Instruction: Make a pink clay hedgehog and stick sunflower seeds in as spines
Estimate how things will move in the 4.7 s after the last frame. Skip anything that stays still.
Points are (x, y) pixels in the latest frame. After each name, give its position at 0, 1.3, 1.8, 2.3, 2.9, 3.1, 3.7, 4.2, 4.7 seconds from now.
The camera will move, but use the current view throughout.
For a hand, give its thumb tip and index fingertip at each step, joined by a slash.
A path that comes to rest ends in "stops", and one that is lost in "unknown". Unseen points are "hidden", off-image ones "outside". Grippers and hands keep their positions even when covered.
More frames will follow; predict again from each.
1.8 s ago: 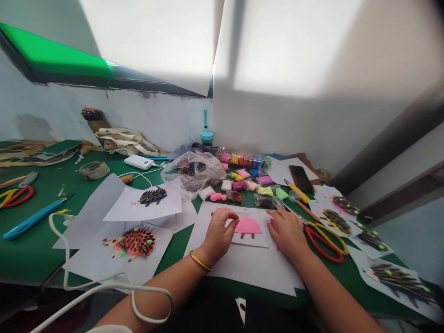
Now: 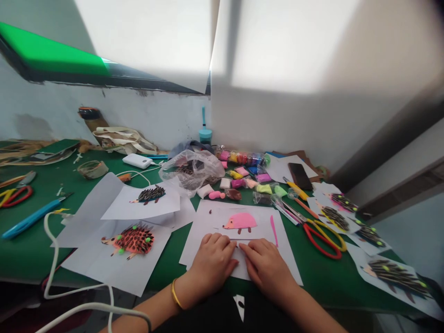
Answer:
left hand: (234, 260)/(237, 246) (233, 262)/(235, 249) (233, 262)/(234, 249) (237, 266)/(236, 248) (233, 260)/(230, 252) (232, 260)/(229, 249) stops
right hand: (249, 256)/(239, 246) (257, 257)/(249, 252) (245, 262)/(235, 257) (245, 258)/(236, 248) (242, 255)/(234, 242) (243, 260)/(234, 255) (246, 255)/(238, 246) (246, 256)/(236, 251) (245, 256)/(235, 249)

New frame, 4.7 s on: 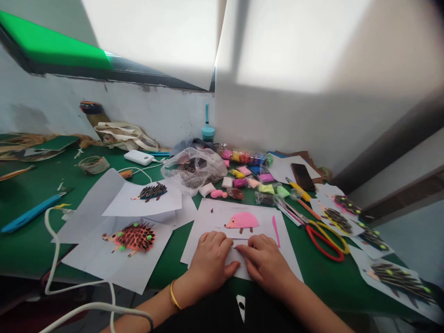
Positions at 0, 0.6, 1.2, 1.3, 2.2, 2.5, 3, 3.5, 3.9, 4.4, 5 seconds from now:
pink plastic sculpting knife: (276, 230) (276, 230) (276, 230) (276, 230) (276, 229) (278, 229) (282, 231) (264, 241) stops
small brown clay piece: (235, 247) (244, 245) (239, 250) stops
left hand: (236, 263)/(232, 248) (236, 262)/(234, 245) (236, 264)/(234, 252) (236, 263)/(233, 251) (237, 263)/(237, 254) (237, 264)/(236, 258) (236, 264)/(236, 259) (238, 266)/(237, 258) (236, 265)/(237, 257) (237, 265)/(236, 260) (237, 265)/(240, 257)
right hand: (247, 256)/(237, 249) (258, 253)/(244, 243) (254, 260)/(245, 256) (252, 260)/(240, 251) (278, 232)/(278, 221) (279, 231)/(277, 219) (288, 234)/(284, 233) (270, 242)/(264, 242) (272, 245)/(271, 247) (260, 245)/(260, 248) (261, 240)/(257, 238)

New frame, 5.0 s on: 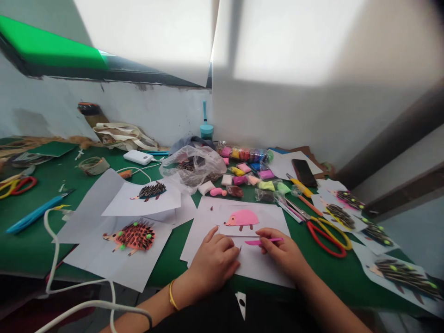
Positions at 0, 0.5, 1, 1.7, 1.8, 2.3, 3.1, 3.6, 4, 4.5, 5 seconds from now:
pink plastic sculpting knife: (263, 241) (259, 248) (258, 248) (262, 244) (263, 244) (262, 246) (263, 246) (262, 245) (260, 234) (255, 233) (255, 234)
left hand: (237, 262)/(239, 254) (238, 262)/(241, 254) (238, 262)/(241, 254) (238, 262)/(240, 255) (238, 262)/(240, 255) (238, 262)/(240, 255) (238, 263)/(240, 253) (238, 262)/(240, 253) (238, 255)/(239, 247) (238, 250)/(236, 244) (237, 250)/(236, 244)
right hand: (260, 238)/(257, 235) (256, 248)/(252, 248) (256, 249)/(251, 249) (259, 244)/(254, 244) (259, 243)/(256, 245) (259, 244)/(256, 247) (258, 244)/(256, 247) (257, 243)/(256, 247) (254, 233)/(253, 235) (249, 233)/(249, 236) (249, 233)/(248, 236)

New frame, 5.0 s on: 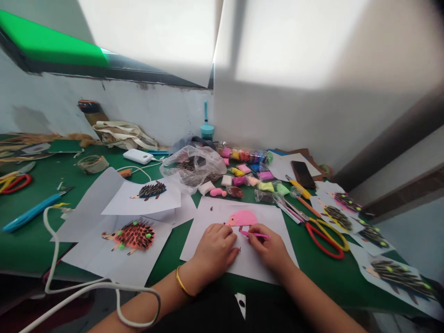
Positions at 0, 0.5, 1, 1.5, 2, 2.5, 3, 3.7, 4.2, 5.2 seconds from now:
pink plastic sculpting knife: (255, 234) (255, 234) (257, 234) (257, 233) (259, 247) (262, 243) stops
left hand: (237, 250)/(235, 244) (237, 250)/(235, 242) (238, 249)/(242, 232) (240, 250)/(241, 231) (240, 261)/(241, 254) (244, 273)/(245, 249) (246, 274)/(243, 245) (241, 267)/(238, 249) (244, 274)/(239, 243) (245, 279)/(242, 243)
right hand: (249, 234)/(248, 236) (249, 234)/(249, 238) (251, 233)/(250, 234) (253, 232)/(251, 233) (254, 247)/(250, 247) (257, 242)/(254, 243) stops

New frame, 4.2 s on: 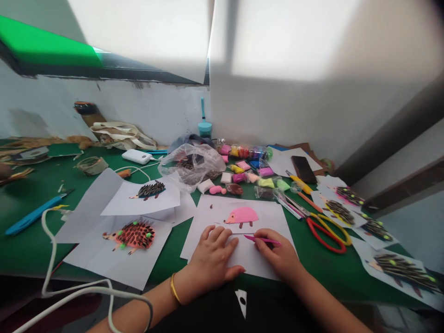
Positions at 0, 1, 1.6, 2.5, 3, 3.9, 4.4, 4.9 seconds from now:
pink plastic sculpting knife: (262, 240) (262, 240) (262, 240) (259, 243) (259, 242) (259, 242) (260, 242) (257, 249)
left hand: (244, 271)/(239, 241) (245, 276)/(241, 240) (239, 278)/(236, 249) (243, 274)/(236, 242) (245, 282)/(238, 241) (245, 279)/(239, 245) (241, 268)/(236, 233) (245, 280)/(237, 248)
right hand: (257, 239)/(253, 239) (257, 239)/(253, 239) (257, 239)/(254, 239) (253, 243)/(249, 242) (254, 241)/(251, 241) (255, 241)/(251, 240) (255, 241)/(250, 241) (252, 248)/(248, 249)

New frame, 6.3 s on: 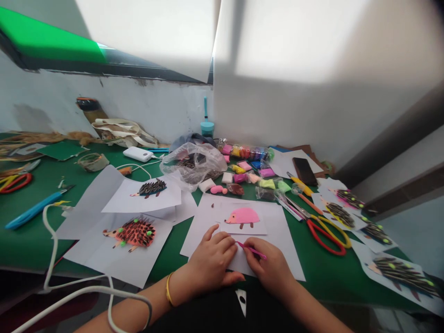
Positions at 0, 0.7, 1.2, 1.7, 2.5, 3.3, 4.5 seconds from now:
pink plastic sculpting knife: (252, 250) (249, 251) (258, 246) (253, 247) (255, 248) (251, 250) (260, 235)
right hand: (247, 248)/(244, 251) (247, 247)/(245, 253) (251, 243)/(250, 248) (247, 245)/(247, 250) (249, 243)/(248, 250) (247, 246)/(245, 252) (255, 232)/(254, 236)

